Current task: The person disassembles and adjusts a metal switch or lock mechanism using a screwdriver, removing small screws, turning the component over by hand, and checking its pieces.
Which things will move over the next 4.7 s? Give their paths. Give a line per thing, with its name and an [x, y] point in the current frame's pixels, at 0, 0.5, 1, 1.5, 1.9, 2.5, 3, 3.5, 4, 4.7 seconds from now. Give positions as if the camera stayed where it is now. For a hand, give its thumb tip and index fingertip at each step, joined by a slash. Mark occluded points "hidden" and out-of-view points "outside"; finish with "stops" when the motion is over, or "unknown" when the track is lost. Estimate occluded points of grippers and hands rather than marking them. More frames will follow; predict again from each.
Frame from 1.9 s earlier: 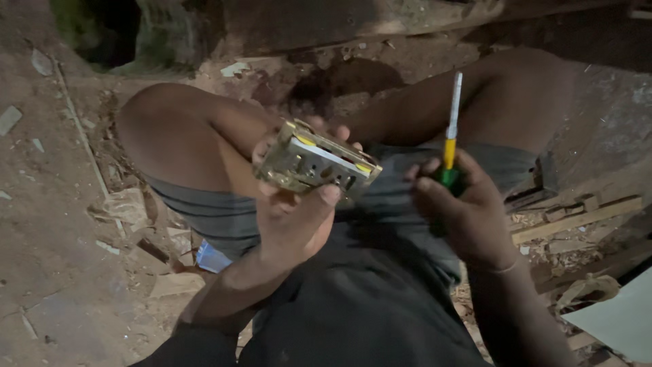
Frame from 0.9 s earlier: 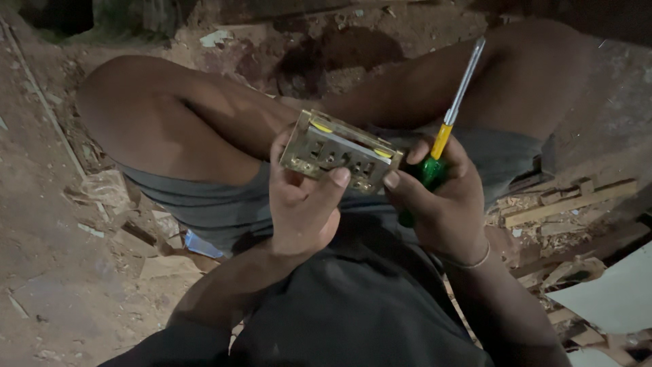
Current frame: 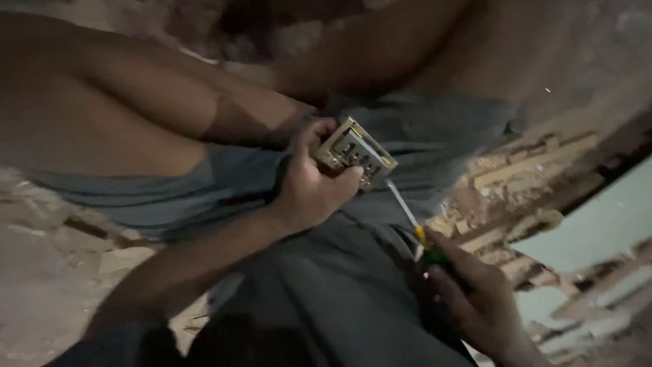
green and yellow screwdriver: [420, 234] [409, 236] [413, 233] [424, 218] [435, 210] [413, 220] [427, 202] [457, 161] [427, 154] [422, 152]
brass frame with yellow tabs: [356, 155] [362, 161] [365, 159] [363, 152] [360, 153] [367, 151] [370, 148] [353, 141] stops
slotted steel blade with brass backing: [358, 158] [369, 165] [371, 162] [368, 153] [363, 153] [372, 153] [374, 151] [353, 143] stops
left hand: [356, 172]/[337, 126] [363, 181]/[353, 139] [367, 182]/[359, 140] [366, 175]/[352, 129] [362, 168]/[350, 129] [366, 174]/[355, 130] [372, 170]/[361, 125] [355, 160]/[337, 114] [351, 169]/[336, 116] [354, 168]/[336, 117]
right hand: [434, 272]/[432, 230] [423, 264]/[415, 231] [438, 251]/[410, 231] [440, 262]/[420, 225] [434, 242]/[441, 201] [430, 244]/[413, 213] [446, 232]/[435, 200] [411, 194]/[434, 169] [387, 187]/[409, 159] [383, 184]/[406, 155]

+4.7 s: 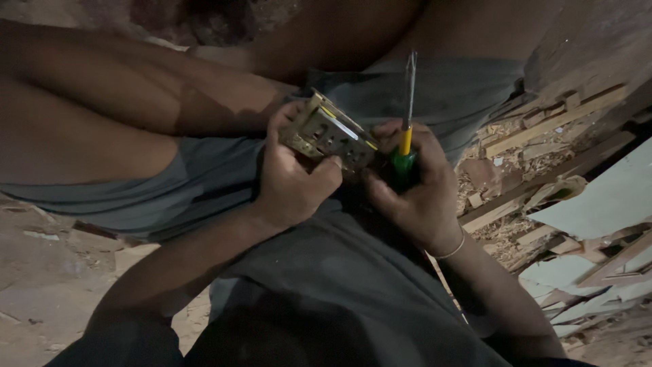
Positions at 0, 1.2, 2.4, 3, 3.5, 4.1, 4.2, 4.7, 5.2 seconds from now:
green and yellow screwdriver: [405, 141] [443, 121] [426, 191] [476, 160] [416, 196] [417, 206] [420, 203] [417, 208] [418, 208]
brass frame with yellow tabs: [329, 138] [329, 132] [332, 127] [334, 132] [334, 124] [349, 137] [349, 135] [357, 134] [368, 134]
slotted steel blade with brass backing: [332, 139] [331, 135] [337, 130] [337, 134] [338, 126] [357, 140] [357, 139] [363, 140] [370, 142]
left hand: [336, 163]/[313, 109] [332, 156]/[308, 104] [337, 151]/[310, 101] [334, 154]/[316, 98] [338, 150]/[316, 100] [352, 164]/[338, 112] [353, 163]/[340, 114] [356, 164]/[348, 110] [362, 161]/[360, 111]
right hand: [367, 177]/[387, 146] [451, 176]/[469, 142] [462, 235]/[478, 245] [528, 216]/[565, 200] [462, 251]/[488, 237] [454, 264]/[463, 236] [456, 273]/[468, 234] [438, 260]/[433, 217] [442, 235]/[429, 210]

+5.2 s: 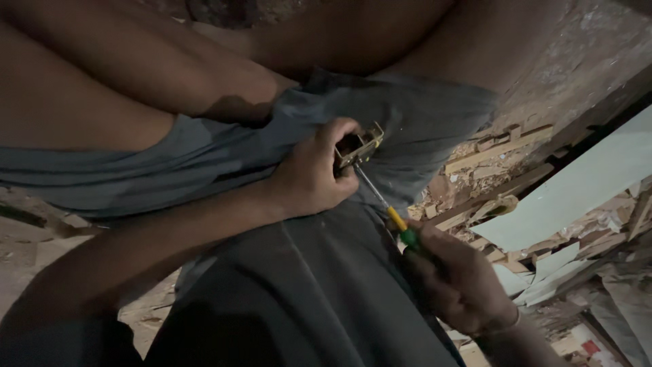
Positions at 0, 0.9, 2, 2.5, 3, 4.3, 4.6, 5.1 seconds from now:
green and yellow screwdriver: [397, 219] [406, 217] [405, 214] [403, 208] [396, 203] [414, 132] [443, 134] [441, 147]
brass frame with yellow tabs: [360, 147] [358, 139] [359, 141] [361, 142] [355, 133] [358, 148] [385, 149] [400, 153]
slotted steel blade with brass backing: [361, 154] [362, 147] [362, 148] [364, 149] [359, 137] [341, 150] [248, 119] [258, 104]
left hand: [351, 172]/[355, 124] [351, 165]/[348, 118] [351, 166]/[355, 123] [353, 167]/[360, 124] [353, 157]/[350, 111] [339, 194]/[324, 114] [167, 116]/[303, 98] [178, 98]/[311, 96]
right hand: [419, 245]/[406, 222] [430, 259]/[426, 220] [421, 247]/[413, 224] [413, 240]/[404, 207] [417, 232]/[407, 235] [377, 177]/[390, 154] [409, 167]/[414, 149] [418, 175]/[422, 165]

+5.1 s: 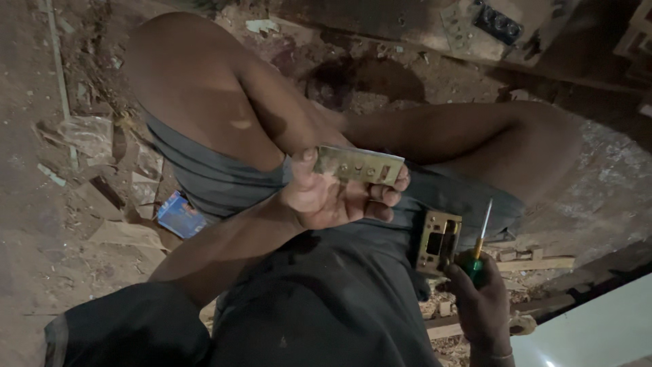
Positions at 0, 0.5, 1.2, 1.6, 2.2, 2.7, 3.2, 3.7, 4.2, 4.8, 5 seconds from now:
green and yellow screwdriver: [478, 249] [520, 247] hidden hidden hidden outside [611, 4] [596, 20] outside outside outside
brass frame with yellow tabs: [439, 243] [454, 232] stops
slotted steel blade with brass backing: [359, 166] [363, 176] outside hidden hidden [612, 11] hidden hidden hidden hidden hidden
slotted silver steel blade: [455, 25] [455, 25] [455, 25] [455, 25] [455, 25] [455, 25] [455, 25] [455, 25] outside outside outside
left hand: [309, 147]/[396, 172] [310, 164]/[396, 182] unknown
right hand: [452, 268]/[457, 261] [477, 252]/[491, 242] unknown

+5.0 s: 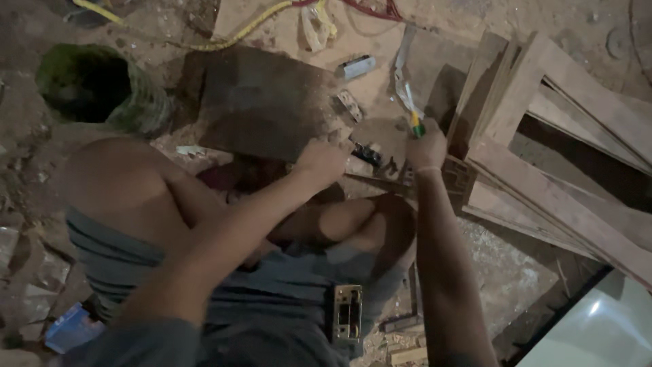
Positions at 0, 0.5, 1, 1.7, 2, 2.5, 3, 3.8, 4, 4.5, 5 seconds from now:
green and yellow screwdriver: [415, 119] [447, 306] outside [341, 340] [327, 338] [331, 349] [335, 360] [344, 339] [348, 340] [344, 326] [351, 325]
slotted silver steel blade: [412, 175] [434, 297] [397, 365] [320, 325] [313, 320] [316, 325] [317, 324] [322, 326] [326, 327] [325, 322] [321, 325]
small brass plate with holes: [339, 138] [313, 310] [315, 318] [299, 324] [292, 327] [298, 328] [299, 323] hidden hidden hidden [306, 325]
left hand: [346, 152]/[343, 144] [301, 318]/[296, 310] [307, 335]/[311, 323] [303, 321]/[298, 309] [299, 318]/[295, 313] [302, 323]/[300, 308] [298, 325]/[295, 312] [301, 326]/[295, 313] [302, 335]/[296, 317] [300, 325]/[298, 312] [298, 337]/[297, 322]
right hand: [403, 111]/[415, 109] [434, 301]/[439, 303] [396, 364]/[403, 353] [322, 353]/[327, 332] [310, 348]/[319, 329] [317, 339]/[327, 335] [315, 349]/[327, 344] [313, 342]/[328, 326] [319, 343]/[332, 330] [316, 340]/[330, 327] [321, 337]/[333, 323]

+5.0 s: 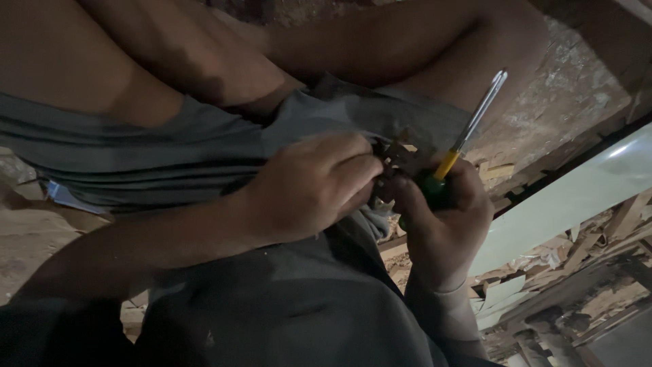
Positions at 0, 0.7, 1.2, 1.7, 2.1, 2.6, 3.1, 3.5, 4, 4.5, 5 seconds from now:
green and yellow screwdriver: [446, 165] [455, 168] [452, 178] [450, 157] [447, 174] [442, 179] [422, 170] [423, 177] [432, 205] [426, 215] [424, 208]
slotted silver steel blade: [398, 165] [401, 168] [401, 154] [401, 154] [399, 168] [397, 168] [382, 183] [381, 182] [399, 180] [397, 187] [397, 188]
small brass plate with holes: [386, 168] [387, 174] [386, 170] [385, 164] [383, 164] [383, 168] [368, 196] [367, 191] [386, 183] hidden hidden
left hand: [373, 183]/[373, 166] [372, 183]/[372, 172] [371, 198]/[366, 171] [382, 188]/[375, 153] [368, 181]/[376, 155] [378, 184]/[382, 165] [387, 233]/[416, 149] [398, 222]/[419, 145] [386, 198]/[412, 146] [388, 221]/[428, 160] [386, 209]/[430, 159]
right hand: [402, 180]/[418, 163] [409, 180]/[418, 169] [409, 178]/[418, 169] [410, 165]/[415, 159] [406, 191]/[412, 175] [403, 197]/[408, 179] [403, 197]/[396, 171] [404, 200]/[402, 183] [405, 205]/[407, 202] [403, 210]/[409, 208] [399, 208]/[403, 200]

